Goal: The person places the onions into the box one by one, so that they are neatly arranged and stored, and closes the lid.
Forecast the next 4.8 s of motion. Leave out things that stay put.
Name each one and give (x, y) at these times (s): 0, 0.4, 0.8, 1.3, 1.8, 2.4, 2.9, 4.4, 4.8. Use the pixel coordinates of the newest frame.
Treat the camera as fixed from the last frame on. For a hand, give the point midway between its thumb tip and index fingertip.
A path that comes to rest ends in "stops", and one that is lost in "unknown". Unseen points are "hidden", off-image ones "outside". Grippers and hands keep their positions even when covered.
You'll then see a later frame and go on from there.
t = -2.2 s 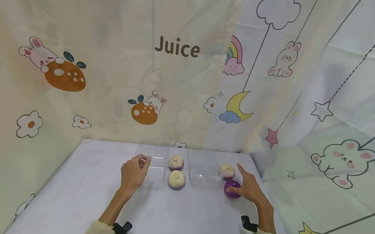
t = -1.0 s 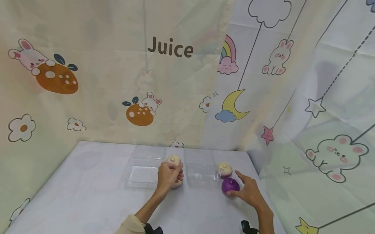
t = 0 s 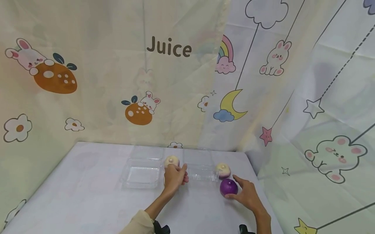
left hand: (188, 170) (189, 171) (189, 173) (189, 177) (188, 181) (187, 184) (188, 187) stops

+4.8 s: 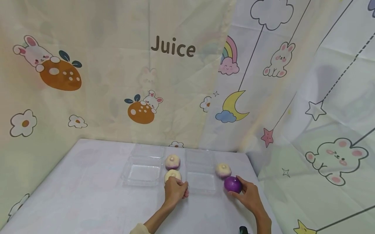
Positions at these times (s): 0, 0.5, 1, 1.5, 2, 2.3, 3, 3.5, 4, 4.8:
purple onion: (233, 185) (233, 185) (234, 184) (235, 182) (231, 181) (229, 180) (224, 180) (220, 178) (217, 179) (212, 179)
right hand: (235, 185) (236, 185) (237, 184) (237, 183) (233, 181) (231, 180) (226, 180) (222, 179) (218, 179) (214, 179)

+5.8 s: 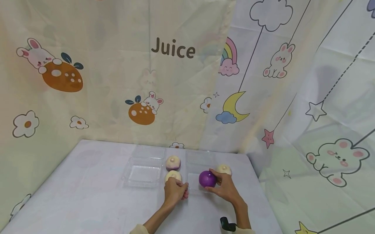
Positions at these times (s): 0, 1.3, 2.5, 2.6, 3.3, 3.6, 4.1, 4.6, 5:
purple onion: (207, 179) (201, 179) (197, 180) stops
right hand: (208, 180) (201, 180) (197, 181) (197, 181) (196, 181) (196, 180) (198, 180) (200, 179) (201, 178)

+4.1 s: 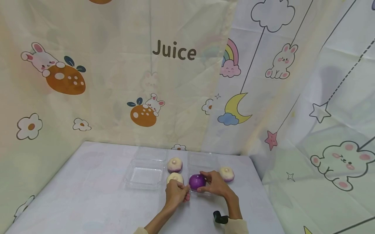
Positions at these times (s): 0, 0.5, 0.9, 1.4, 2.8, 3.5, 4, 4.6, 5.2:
right hand: (200, 182) (202, 181) (203, 181) (206, 178) (217, 173) (225, 171) (228, 170) (231, 172) (231, 174)

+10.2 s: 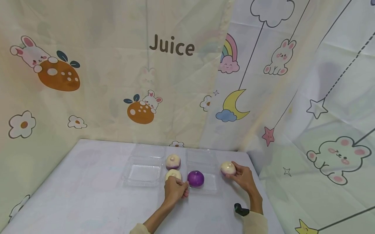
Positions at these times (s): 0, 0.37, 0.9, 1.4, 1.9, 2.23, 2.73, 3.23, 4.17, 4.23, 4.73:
right hand: (231, 169) (232, 169) (232, 170) (232, 170) (232, 170) (233, 171) (231, 171) (229, 172) (226, 172) stops

